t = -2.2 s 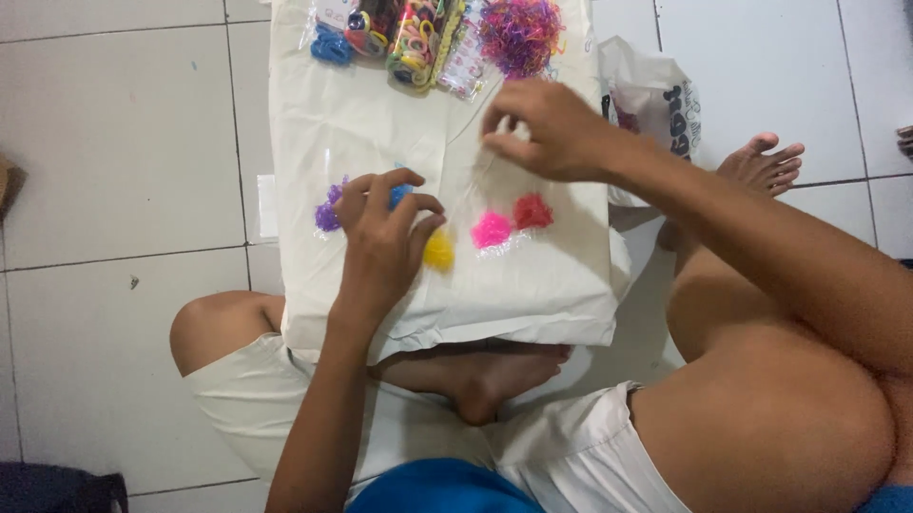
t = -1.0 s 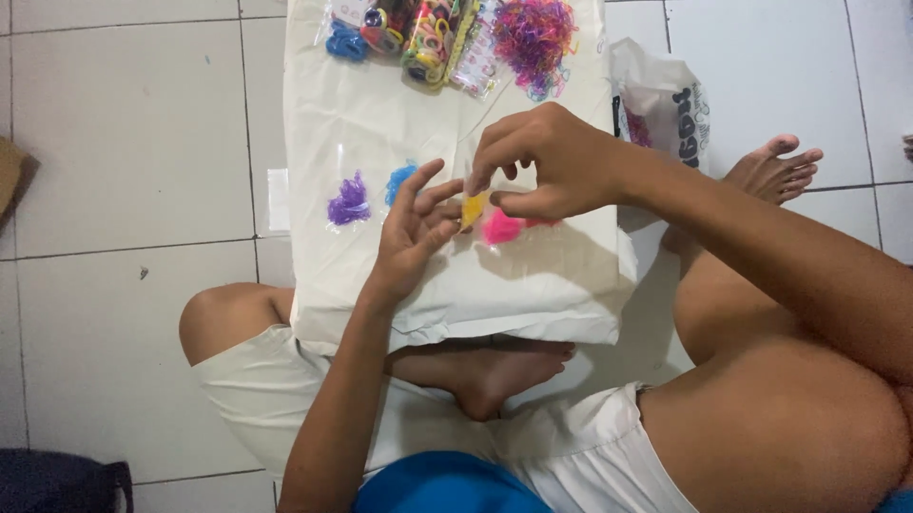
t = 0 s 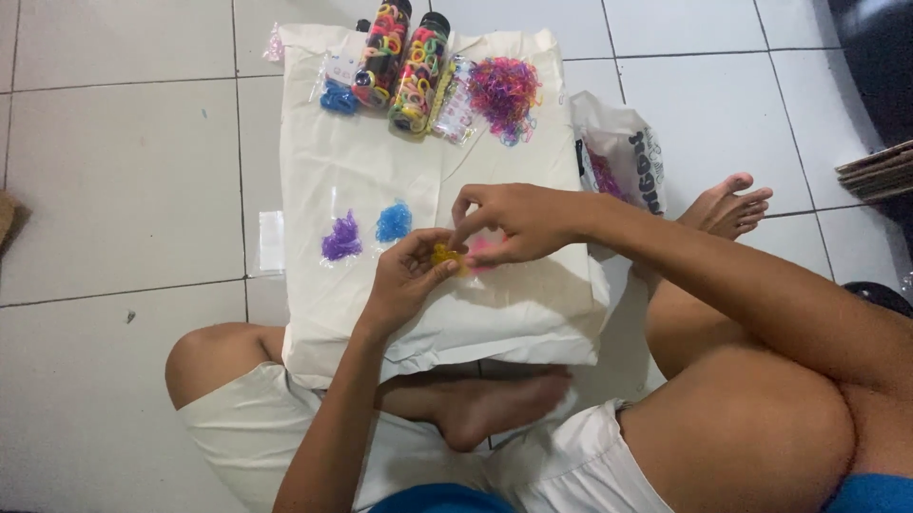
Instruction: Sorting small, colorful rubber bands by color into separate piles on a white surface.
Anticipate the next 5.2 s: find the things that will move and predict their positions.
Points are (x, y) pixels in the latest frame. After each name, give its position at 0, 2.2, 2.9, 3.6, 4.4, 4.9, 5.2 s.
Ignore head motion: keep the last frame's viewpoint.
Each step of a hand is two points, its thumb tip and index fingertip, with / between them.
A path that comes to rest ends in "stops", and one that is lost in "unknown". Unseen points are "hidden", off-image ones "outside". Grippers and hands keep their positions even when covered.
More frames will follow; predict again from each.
right hand: (471, 260)/(455, 253) outside (536, 134)/(541, 108) (532, 140)/(547, 111) (537, 138)/(533, 129) stops

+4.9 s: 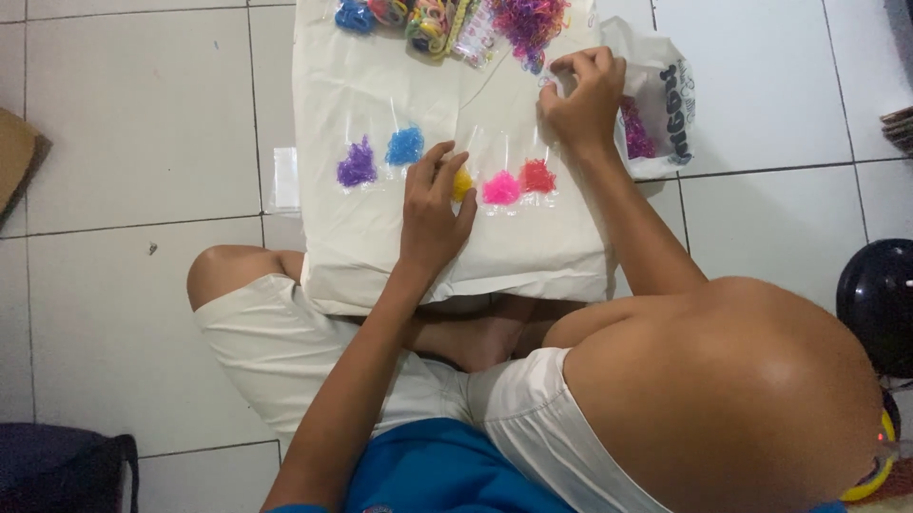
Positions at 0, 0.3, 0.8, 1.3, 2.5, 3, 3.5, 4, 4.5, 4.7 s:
clear bag of blue rubber bands: (404, 145) (404, 145) (404, 145) (404, 145) (404, 145) (404, 145) (404, 145) (401, 141) (368, 118) (385, 144)
clear bag of purple rubber bands: (355, 164) (355, 164) (355, 164) (355, 164) (355, 164) (355, 164) (355, 164) (373, 164) (394, 164) (387, 165)
left hand: (468, 194)/(465, 158) (465, 193)/(461, 157) (463, 191)/(454, 151) (463, 190)/(462, 161) (464, 189)/(463, 160) (465, 190)/(462, 159) (465, 188)/(457, 155) (413, 153)/(385, 132) (385, 137)/(351, 116) (404, 161)/(370, 130)
right hand: (556, 87)/(552, 73) (550, 89)/(546, 78) (539, 84)/(536, 84) (539, 84)/(536, 84) (543, 88)/(529, 75) (547, 76)/(542, 67) (523, 91)/(526, 97) (526, 89)/(527, 95) stops

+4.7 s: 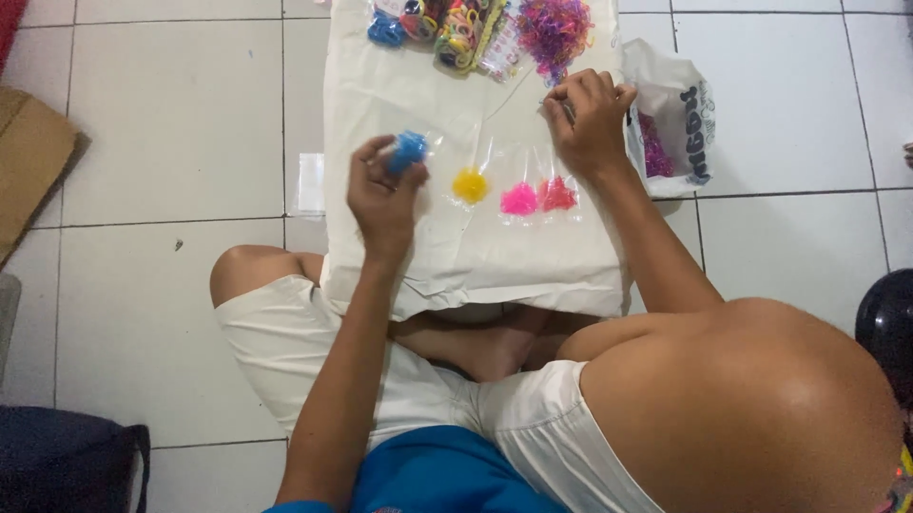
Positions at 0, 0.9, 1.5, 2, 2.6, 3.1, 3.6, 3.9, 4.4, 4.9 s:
clear bag of blue rubber bands: (407, 151) (443, 181) (441, 186) (441, 194) (430, 185) (423, 171) (408, 165) stops
clear bag of purple rubber bands: (407, 171) (372, 171) stops
small blue rubber band: (544, 107) (484, 143) hidden hidden hidden hidden hidden hidden hidden hidden
left hand: (423, 169)/(391, 138) (455, 202)/(442, 160) (463, 201)/(450, 161) (472, 211)/(460, 164) (459, 192)/(449, 171) (444, 181)/(433, 155) (434, 182)/(393, 130) (444, 181)/(414, 133) (503, 220)/(472, 157) (504, 219)/(470, 154)
right hand: (548, 101)/(548, 105) (486, 149)/(493, 152) (495, 166)/(472, 163) (510, 202)/(470, 189) (584, 100)/(564, 72) (575, 88)/(575, 87) (573, 100)/(570, 93) (555, 104)/(560, 105) (554, 115)/(553, 117) (533, 159)/(532, 153)

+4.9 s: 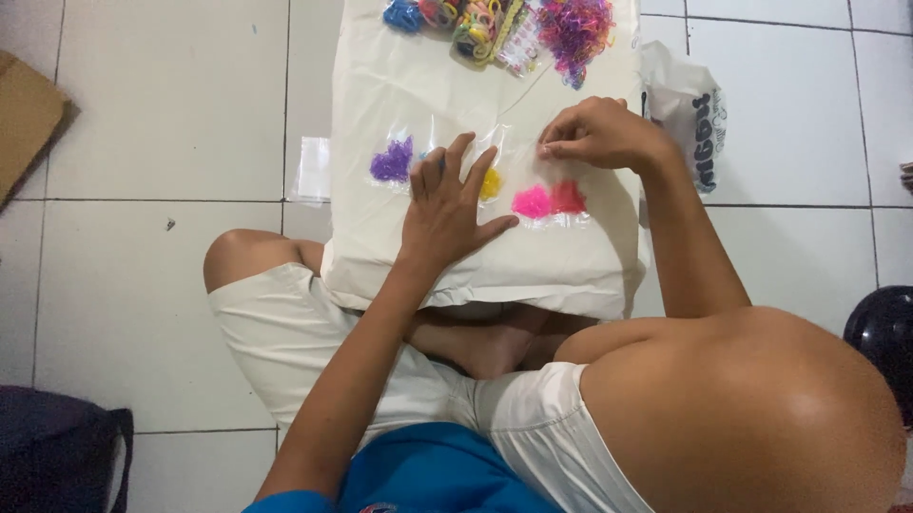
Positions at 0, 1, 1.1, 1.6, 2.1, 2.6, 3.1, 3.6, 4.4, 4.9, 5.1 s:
right hand: (547, 157)/(546, 150) (602, 94)/(598, 77) (610, 96)/(610, 74) (582, 84)/(581, 83) (592, 112)/(592, 98) (586, 96)/(588, 93) (600, 107)/(595, 109) (595, 111)/(595, 100) (598, 108)/(601, 99) (590, 118)/(590, 102) (578, 126)/(579, 112)

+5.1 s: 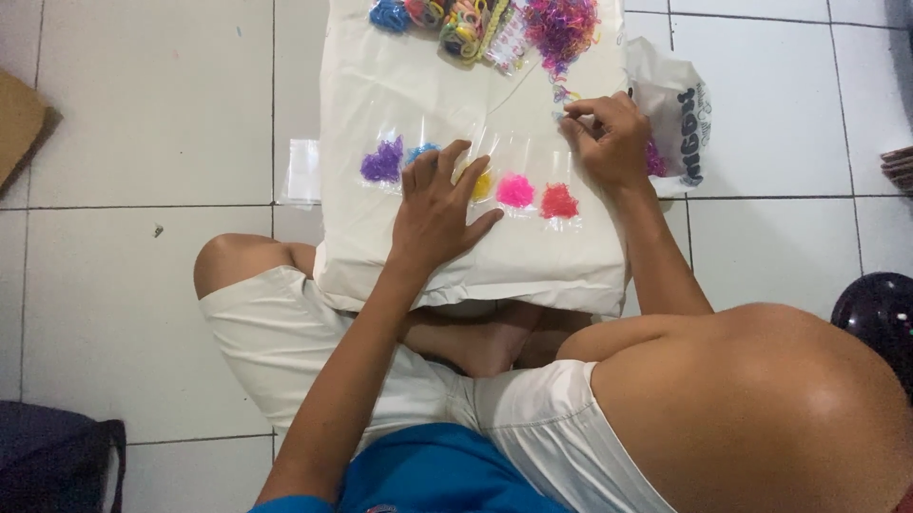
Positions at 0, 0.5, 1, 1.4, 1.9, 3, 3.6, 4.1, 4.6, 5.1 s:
clear bag of blue rubber bands: (419, 152) (419, 152) (419, 152) (419, 152) (419, 152) (419, 152) (420, 160) (422, 154) (450, 167) (469, 182)
small blue rubber band: (559, 114) (562, 116) (562, 116) (562, 116) (565, 112) (561, 118) (566, 111) (565, 112) (559, 113) (506, 152)
left hand: (496, 208)/(480, 158) (497, 209)/(480, 158) (496, 210)/(480, 158) (497, 209)/(482, 160) (495, 209)/(480, 159) (392, 168)/(354, 138) (427, 169)/(410, 157) (433, 162)/(412, 147) (459, 180)/(442, 151) (471, 194)/(465, 164)
right hand: (564, 125)/(566, 111) (576, 107)/(573, 99) (580, 107)/(581, 109) (590, 95)/(589, 99) (576, 103)/(577, 103) (568, 118)/(570, 121) (572, 110)/(573, 112) (581, 123)/(570, 103) (565, 116)/(567, 116) (514, 151)/(520, 149)

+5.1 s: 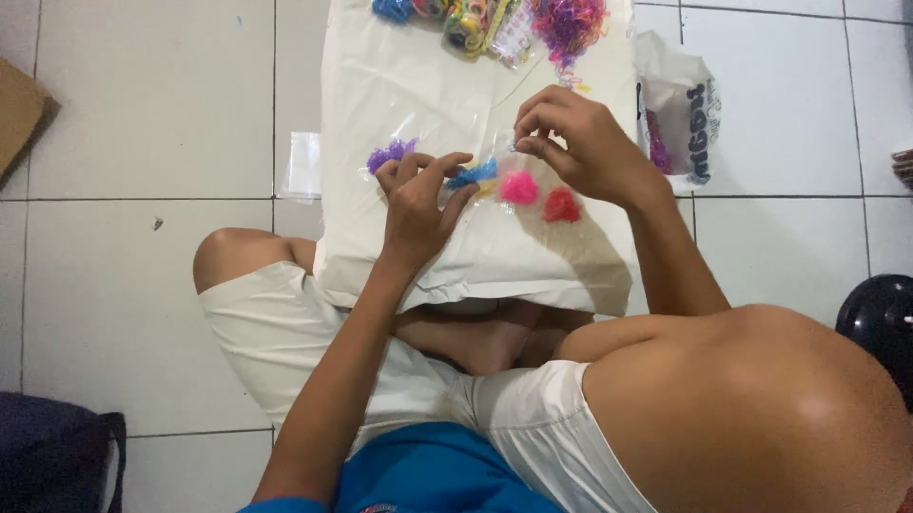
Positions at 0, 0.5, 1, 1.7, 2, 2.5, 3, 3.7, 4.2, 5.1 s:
clear bag of yellow rubber bands: (484, 185) (484, 185) (484, 185) (484, 185) (484, 185) (484, 185) (484, 185) (484, 185) (469, 175) (466, 172)
clear bag of blue rubber bands: (474, 174) (475, 177) (474, 176) (472, 188) (466, 192) (450, 196) (430, 165) (422, 162) stops
small blue rubber band: (512, 144) (501, 161) hidden hidden hidden hidden hidden hidden hidden hidden
left hand: (475, 187)/(470, 156) (476, 184)/(471, 155) (478, 179)/(469, 154) (485, 198)/(478, 158) (493, 209)/(484, 176) (480, 192)/(470, 183) (444, 159)/(421, 127) (486, 187)/(458, 156) (467, 182)/(458, 167) (467, 181)/(459, 148)
right hand: (520, 143)/(526, 141) (507, 159)/(510, 157) (506, 171)/(507, 163) (505, 204)/(504, 189) (493, 200)/(492, 192) (516, 146)/(513, 150) (585, 94)/(591, 85) (584, 94)/(585, 98) stops

